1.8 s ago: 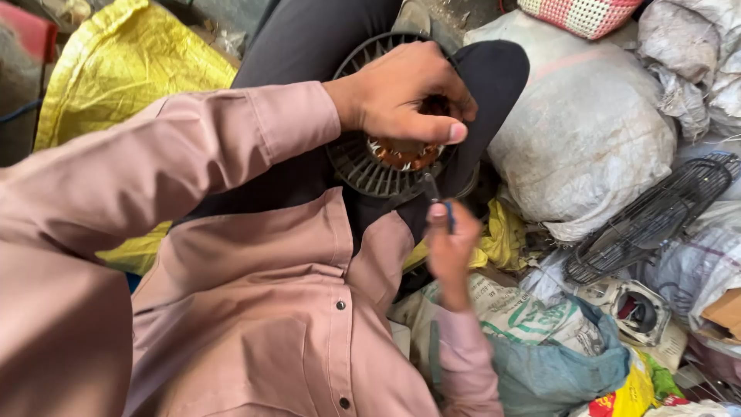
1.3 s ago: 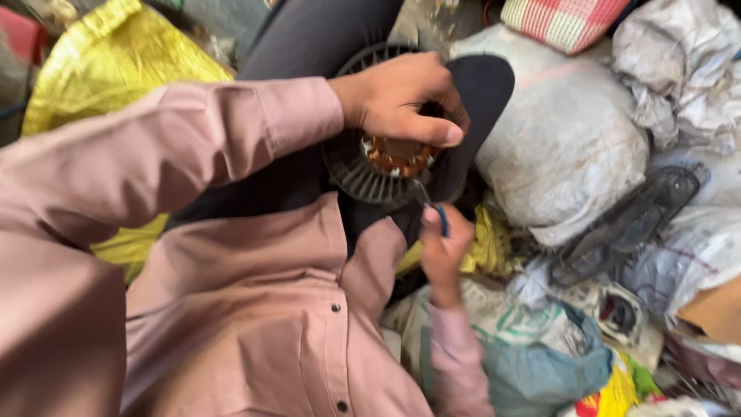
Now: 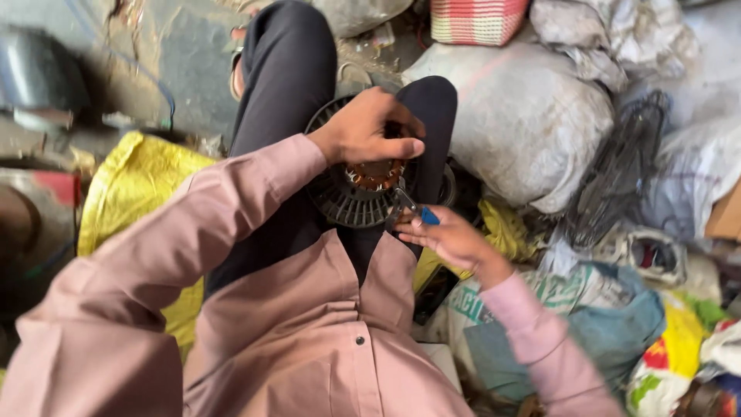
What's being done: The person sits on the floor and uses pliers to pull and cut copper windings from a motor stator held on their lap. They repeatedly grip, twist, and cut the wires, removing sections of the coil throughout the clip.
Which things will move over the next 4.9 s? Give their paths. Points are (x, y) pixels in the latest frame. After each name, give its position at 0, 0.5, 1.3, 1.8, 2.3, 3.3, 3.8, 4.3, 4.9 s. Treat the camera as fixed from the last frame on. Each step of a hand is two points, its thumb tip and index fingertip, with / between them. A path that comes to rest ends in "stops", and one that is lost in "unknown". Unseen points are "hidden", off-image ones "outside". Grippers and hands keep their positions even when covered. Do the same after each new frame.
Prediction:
copper-wound motor stator on round black vented housing: (370, 163) (375, 164) (379, 163) (385, 159) (371, 160) stops
left hand: (416, 148)/(417, 132) (416, 140)/(421, 125) (415, 164)/(419, 143) (414, 155)/(417, 139) (411, 168)/(416, 146) (417, 166)/(419, 144) (418, 163)/(425, 136) (421, 165)/(420, 143) (421, 171)/(425, 141)
right hand: (418, 219)/(409, 208) (428, 219)/(400, 207) (394, 220)/(408, 230) (403, 217)/(401, 228) (405, 209)/(404, 202) (406, 212)/(408, 197) (402, 214)/(404, 204) (402, 235)/(389, 216) (398, 244)/(407, 231)

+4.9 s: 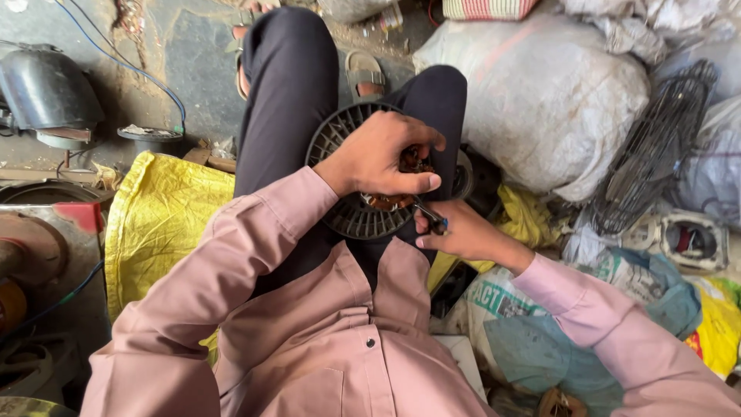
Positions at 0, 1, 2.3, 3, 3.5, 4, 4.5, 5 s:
copper-wound motor stator on round black vented housing: (380, 176) (395, 171) (417, 166) (424, 183) (420, 183) (438, 184) stops
left hand: (433, 184)/(437, 144) (433, 181)/(437, 148) (443, 185)/(432, 156) (451, 190)/(436, 160) (448, 193)/(432, 161) (450, 200)/(437, 167) (460, 196)/(437, 163) (458, 193)/(443, 163)
right hand: (417, 247)/(426, 232) (434, 222)/(427, 214) (415, 258)/(425, 246) (420, 250)/(424, 242) (410, 245)/(429, 239) (417, 236)/(441, 242) (441, 243)/(441, 220) (445, 240)/(433, 212)

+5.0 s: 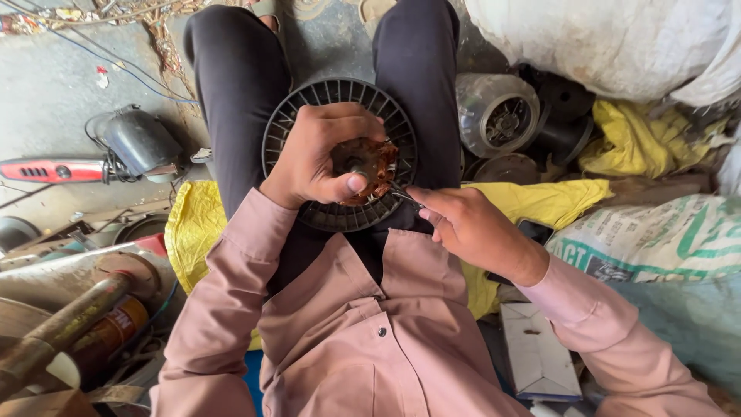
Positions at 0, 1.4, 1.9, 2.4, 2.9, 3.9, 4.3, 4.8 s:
copper-wound motor stator on round black vented housing: (352, 163) (315, 173) (319, 174) (322, 176) (319, 182) (312, 173) (311, 166) (307, 163)
blue-handled pliers: (413, 198) (440, 183) (422, 195) (427, 192) (400, 204) (412, 182) (415, 172) (414, 168)
left hand: (361, 182)/(377, 134) (359, 177)/(357, 148) (355, 169)/(351, 142) (358, 171)/(352, 142) (354, 178)/(351, 145) (348, 173)/(343, 139) (349, 170)/(349, 129) (346, 173)/(350, 121)
right hand: (426, 217)/(403, 187) (434, 192)/(419, 173) (412, 199)/(406, 171) (404, 191)/(413, 170) (367, 209)/(395, 198) (404, 189)/(413, 187) (405, 181)/(423, 188) (403, 181)/(418, 173)

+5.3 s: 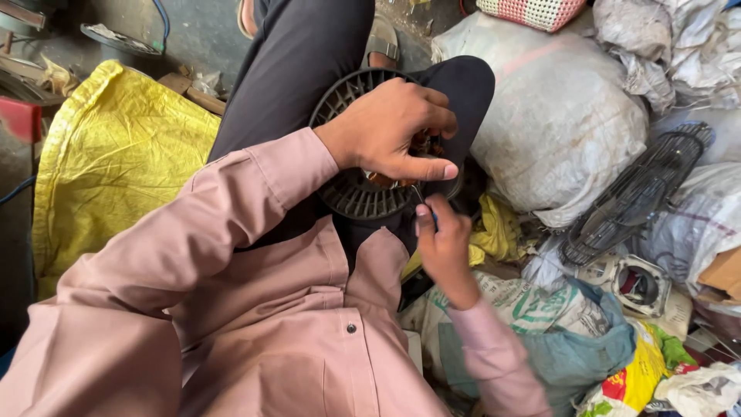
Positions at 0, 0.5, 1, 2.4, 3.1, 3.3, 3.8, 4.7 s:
copper-wound motor stator on round black vented housing: (389, 148) (386, 144) (385, 145) (432, 173) (400, 173) (397, 169) (388, 171) (381, 160)
blue-handled pliers: (426, 208) (429, 207) (425, 212) (429, 233) (411, 226) (397, 223) (402, 219) (406, 217)
left hand: (450, 176)/(440, 134) (450, 175)/(438, 135) (441, 174)/(435, 131) (451, 205)/(443, 128) (441, 193)/(453, 142) (448, 204)/(450, 148) (445, 140)/(465, 107) (438, 175)/(458, 66)
right hand: (423, 204)/(427, 211) (414, 209)/(416, 210) (405, 217)/(407, 201) (429, 239)/(433, 219) (408, 232)/(406, 209) (399, 224)/(397, 216) (408, 221)/(406, 219) (404, 213)/(410, 207)

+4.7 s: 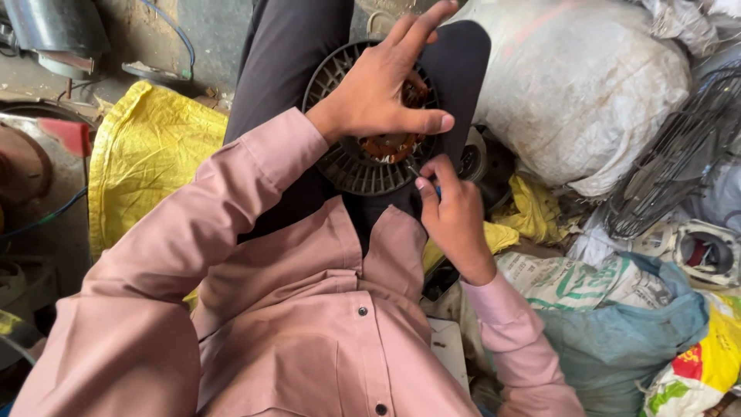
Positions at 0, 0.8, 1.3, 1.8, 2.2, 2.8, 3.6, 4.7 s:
copper-wound motor stator on round black vented housing: (384, 122) (398, 111) (396, 114) (393, 111) (400, 113) (384, 119) (388, 116) (420, 125)
blue-handled pliers: (424, 180) (424, 179) (428, 161) (424, 168) (416, 169) (428, 177) (422, 188) (425, 181)
left hand: (444, 125)/(441, 7) (436, 141)/(443, 44) (423, 99)/(431, 39) (433, 104)/(430, 25) (413, 89)/(420, 33) (438, 114)/(427, 51) (440, 118)/(430, 56) (455, 132)/(441, 79)
right hand: (421, 176)/(426, 168) (422, 175)/(427, 174) (428, 161)/(434, 167) (422, 160)/(432, 167) (413, 172)/(424, 174) (419, 168)/(429, 174) (411, 207)/(409, 182) (407, 213)/(431, 197)

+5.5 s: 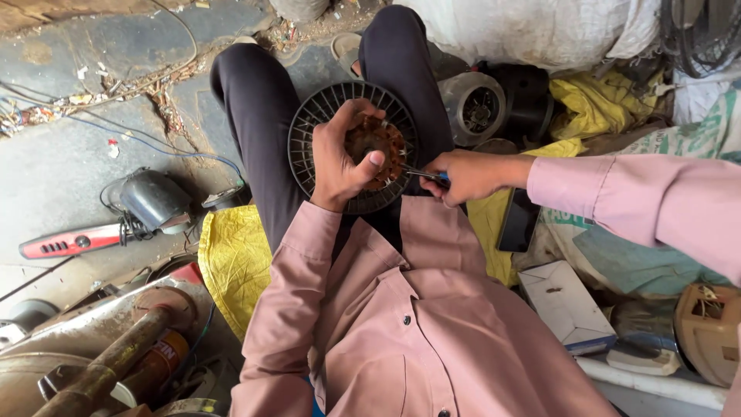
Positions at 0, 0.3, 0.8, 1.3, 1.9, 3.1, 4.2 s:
copper-wound motor stator on round black vented housing: (366, 151) (375, 143) (384, 132) (376, 149) (384, 149) (378, 154) (373, 155)
blue-handled pliers: (431, 176) (434, 178) (448, 178) (428, 187) (427, 195) (422, 190) (416, 178)
left hand: (382, 151)/(372, 111) (388, 148)/(381, 114) (399, 131)/(379, 108) (388, 151)/(380, 117) (401, 163)/(387, 125) (393, 156)/(372, 119) (376, 148)/(366, 113)
right hand: (449, 204)/(443, 190) (444, 210)/(443, 197) (446, 197)/(425, 199) (447, 215)/(447, 203) (435, 217)/(444, 205) (420, 192)/(429, 195) (415, 189)/(414, 179)

